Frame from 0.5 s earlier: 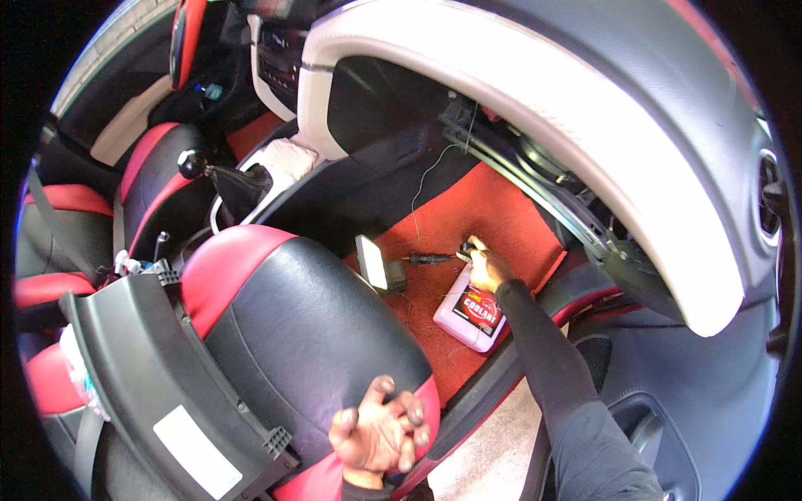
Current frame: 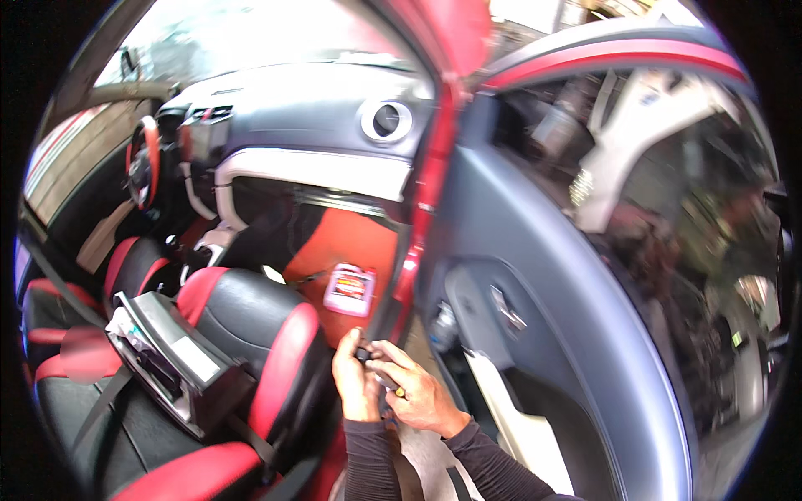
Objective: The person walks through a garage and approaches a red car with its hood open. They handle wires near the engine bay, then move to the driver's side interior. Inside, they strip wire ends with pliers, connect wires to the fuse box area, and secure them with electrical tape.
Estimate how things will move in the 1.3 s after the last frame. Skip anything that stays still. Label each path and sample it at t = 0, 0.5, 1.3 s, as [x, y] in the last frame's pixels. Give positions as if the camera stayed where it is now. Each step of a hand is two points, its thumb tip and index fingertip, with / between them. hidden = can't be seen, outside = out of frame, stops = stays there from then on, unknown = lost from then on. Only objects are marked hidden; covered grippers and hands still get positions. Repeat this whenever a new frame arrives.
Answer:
black electrical tape roll: [363, 354] [402, 476] hidden
red car door: [576, 276] [697, 446] hidden
left hand: [352, 328]/[360, 329] outside unknown

